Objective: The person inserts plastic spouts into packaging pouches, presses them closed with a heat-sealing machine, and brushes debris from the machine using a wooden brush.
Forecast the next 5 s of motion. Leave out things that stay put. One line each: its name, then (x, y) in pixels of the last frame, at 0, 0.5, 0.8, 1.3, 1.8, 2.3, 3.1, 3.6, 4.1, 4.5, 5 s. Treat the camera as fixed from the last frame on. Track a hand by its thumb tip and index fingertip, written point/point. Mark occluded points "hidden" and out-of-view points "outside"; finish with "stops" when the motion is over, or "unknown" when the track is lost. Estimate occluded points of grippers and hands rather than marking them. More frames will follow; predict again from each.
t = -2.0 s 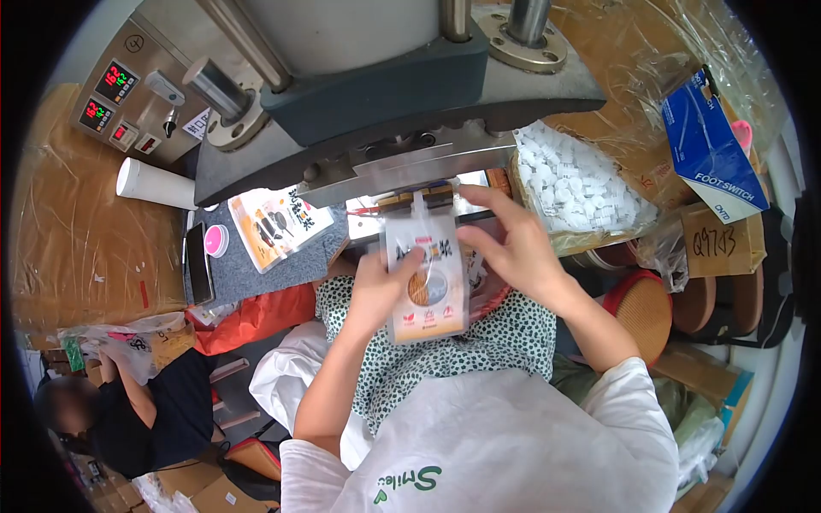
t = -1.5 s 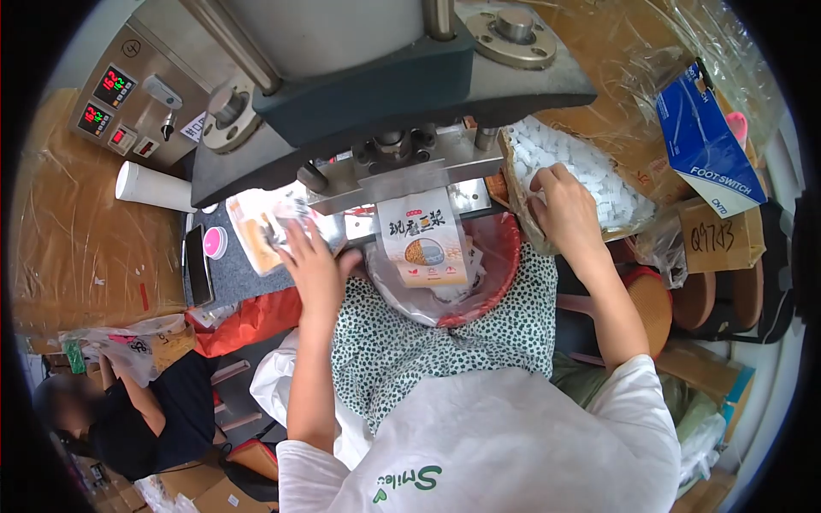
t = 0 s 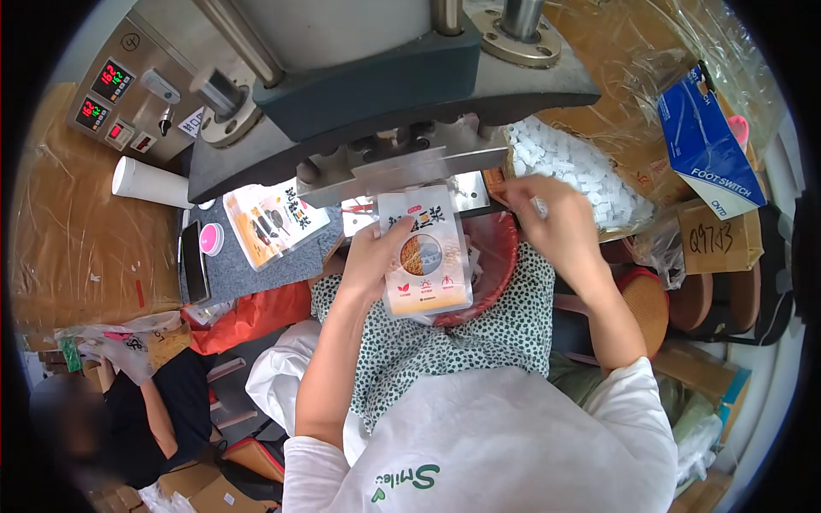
printed white and orange pouch: (275, 221) (304, 251) (345, 274) (400, 280) (424, 253) (423, 244) hidden hidden hidden hidden hidden
printed white and orange pouch: hidden (271, 219) (271, 219) (271, 219) (271, 219) (305, 254) (399, 284) (424, 256) (423, 258) (434, 256) (444, 257)
white plastic spout: hidden (532, 191) (493, 218) (431, 262) hidden hidden hidden hidden hidden hidden hidden
white plastic spout: hidden hidden hidden hidden hidden (536, 186) (424, 263) hidden hidden hidden hidden
left hand: (407, 218)/(417, 223) (322, 273)/(312, 245) (342, 295)/(344, 273) (378, 300)/(390, 277) (410, 217)/(422, 223) (326, 270)/(316, 243) (392, 292)/(394, 283) (408, 221)/(417, 223) (407, 231)/(418, 232) (428, 271)/(419, 248) (425, 318)/(420, 299)
right hand: (516, 207)/(514, 180) (540, 201)/(534, 181) (486, 237)/(483, 212) (432, 277)/(432, 254) (495, 223)/(498, 203) (540, 190)/(536, 179) (449, 267)/(432, 247) (507, 229)/(502, 217) unknown

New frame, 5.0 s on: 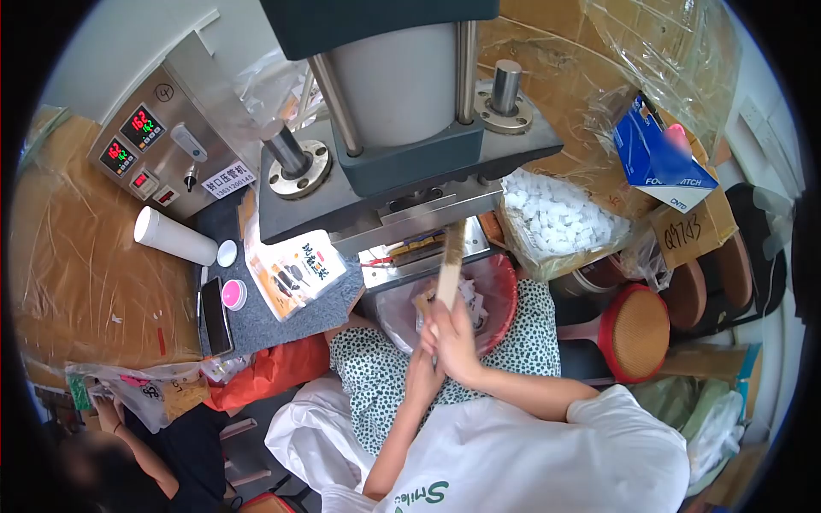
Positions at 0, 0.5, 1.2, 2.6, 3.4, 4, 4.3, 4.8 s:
wooden brush: (450, 267) (432, 254) (448, 257) (423, 287) (431, 287) (453, 262) (469, 261) (459, 277)
left hand: (442, 356)/(435, 341) (442, 370)/(441, 361) (450, 359)/(447, 349) (457, 363)/(452, 356) (457, 367)/(454, 357) stops
right hand: (434, 304)/(434, 303) (405, 268)/(407, 268) (473, 262)/(454, 274) (455, 322)/(447, 294) (466, 326)/(456, 304) (478, 305)/(473, 275) (485, 302)/(477, 284) (486, 295)/(468, 295)

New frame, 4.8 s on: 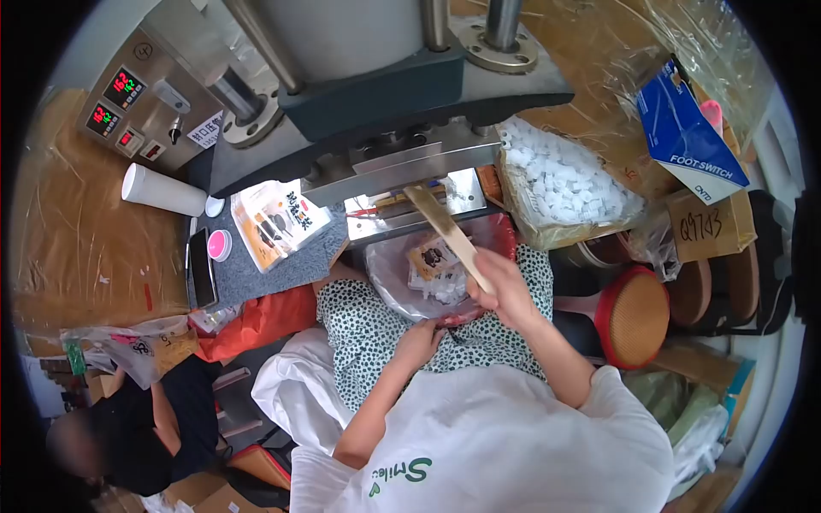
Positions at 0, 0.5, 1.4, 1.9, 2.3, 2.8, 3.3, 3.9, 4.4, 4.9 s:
wooden brush: (449, 236) (430, 211) hidden hidden hidden hidden hidden hidden hidden hidden
printed white and orange pouch: (282, 224) (282, 224) (282, 224) (282, 224) (282, 224) (282, 224) (303, 248) (391, 258) (426, 261) (429, 247)
white plastic spout: hidden hidden hidden hidden hidden hidden (544, 176) (439, 235) (414, 199) hidden
left hand: (442, 332)/(440, 323) (442, 333)/(437, 323) (443, 329)/(438, 321) (444, 331)/(436, 323) (438, 328)/(432, 324) (425, 316)/(429, 306) (347, 270)/(320, 241) (371, 291)/(373, 272) (413, 239)/(423, 246) (343, 241)/(308, 218)
right hand: (477, 259)/(458, 256) (446, 211)/(437, 224) unknown

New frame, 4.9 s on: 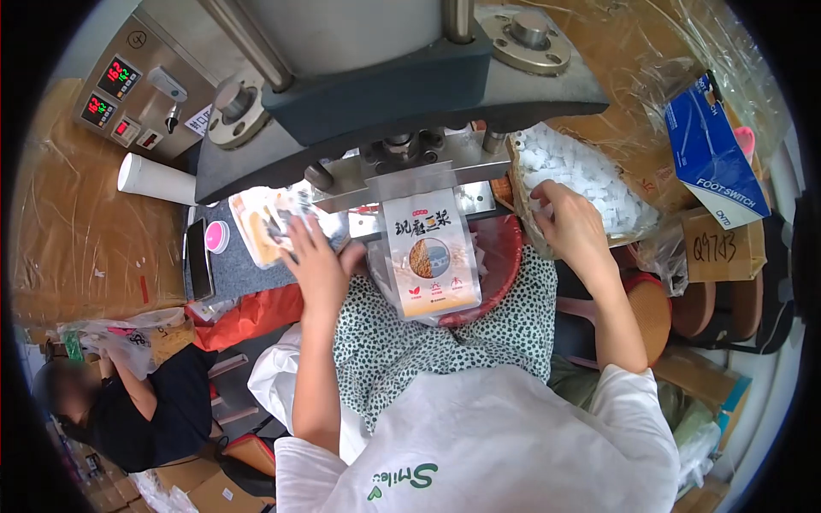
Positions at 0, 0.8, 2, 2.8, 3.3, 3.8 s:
printed white and orange pouch: (282, 223) (361, 272) (422, 244) (422, 244) hidden hidden
printed white and orange pouch: hidden (277, 220) (307, 255) (423, 269) (428, 255) (426, 244)
printed white and orange pouch: hidden hidden (276, 218) (276, 218) (276, 218) (312, 242)
white plastic spout: (538, 203) (473, 231) hidden hidden hidden hidden
white plastic spout: hidden hidden (508, 218) (453, 247) hidden hidden
left hand: (344, 238)/(308, 213) (358, 295)/(360, 273) (316, 274)/(314, 260) (415, 281)/(411, 274) (410, 220)/(423, 228) (339, 263)/(325, 235)
right hand: (544, 215)/(543, 199) (464, 245)/(471, 226) (505, 212)/(504, 204) (456, 257)/(447, 226) (520, 222)/(519, 197) (544, 206)/(548, 189)

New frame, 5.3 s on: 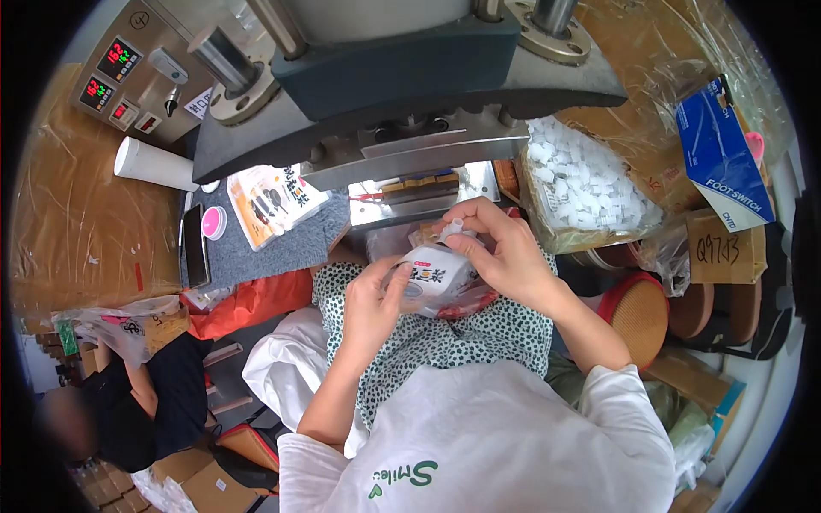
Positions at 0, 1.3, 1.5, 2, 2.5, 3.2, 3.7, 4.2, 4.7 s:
printed white and orange pouch: (430, 276) (444, 277) (439, 288) (432, 247) (432, 233) hidden hidden hidden hidden
printed white and orange pouch: (276, 203) (276, 203) (276, 203) (276, 203) (343, 253) (438, 247) (430, 231) hidden hidden
printed white and orange pouch: hidden hidden hidden hidden (278, 202) (278, 202) (296, 221) (370, 264) (435, 279)
white plastic spout: hidden hidden hidden hidden hidden hidden (548, 189) (411, 232) (438, 204)
left hand: (407, 266)/(408, 264) (429, 278)/(429, 270) (426, 261)/(430, 264) (389, 208)/(388, 209) (334, 277)/(335, 258) (420, 211)/(429, 218) (352, 242)/(324, 211) (353, 291)/(356, 273) (423, 246)/(426, 260)
right hand: (451, 241)/(451, 221) (453, 253)/(453, 239) (462, 231)/(466, 202) (543, 184)/(543, 168) (466, 231)/(465, 220) (498, 231)/(502, 198) (552, 198)/(551, 181) (429, 256)/(422, 243) (473, 220)/(472, 187)

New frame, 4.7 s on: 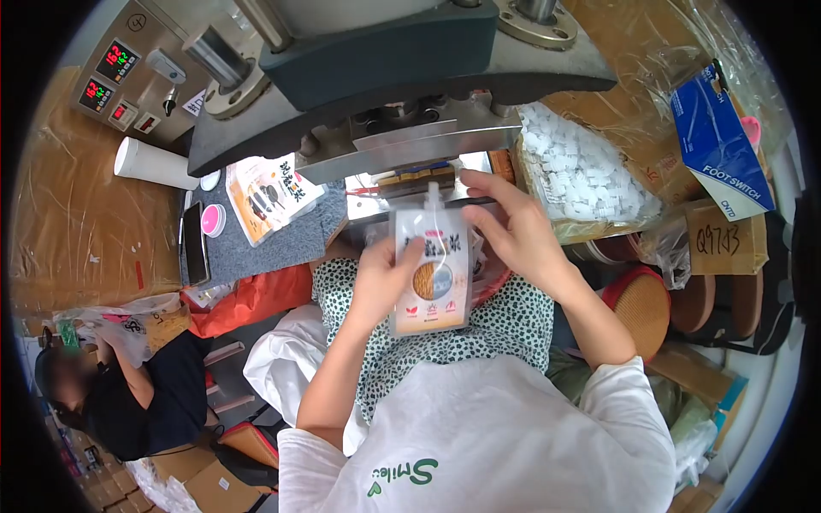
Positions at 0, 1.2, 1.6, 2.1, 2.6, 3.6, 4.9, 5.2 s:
printed white and orange pouch: (273, 198) (369, 248) (422, 265) (427, 229) (427, 229) hidden hidden hidden
printed white and orange pouch: hidden (272, 197) (272, 197) (271, 196) (314, 239) (428, 245) hidden hidden
printed white and orange pouch: hidden hidden hidden hidden (271, 196) (271, 196) (427, 245) (426, 237)
white plastic spout: hidden (429, 225) (421, 191) hidden hidden hidden hidden hidden
white plastic spout: hidden hidden hidden hidden (557, 168) (418, 174) hidden hidden
left hand: (419, 238)/(422, 253) (350, 285)/(359, 255) (417, 243)/(419, 250) (331, 201)/(290, 184) (323, 264)/(321, 245) (412, 208)/(424, 215) (413, 215)/(424, 225) (371, 203)/(360, 195)
right hand: (468, 211)/(466, 178) (439, 236)/(431, 215) (457, 216)/(457, 182) (547, 196)/(548, 183) (553, 179)/(552, 166) (485, 214)/(481, 190) (480, 212)/(482, 183) (543, 177)/(542, 162)

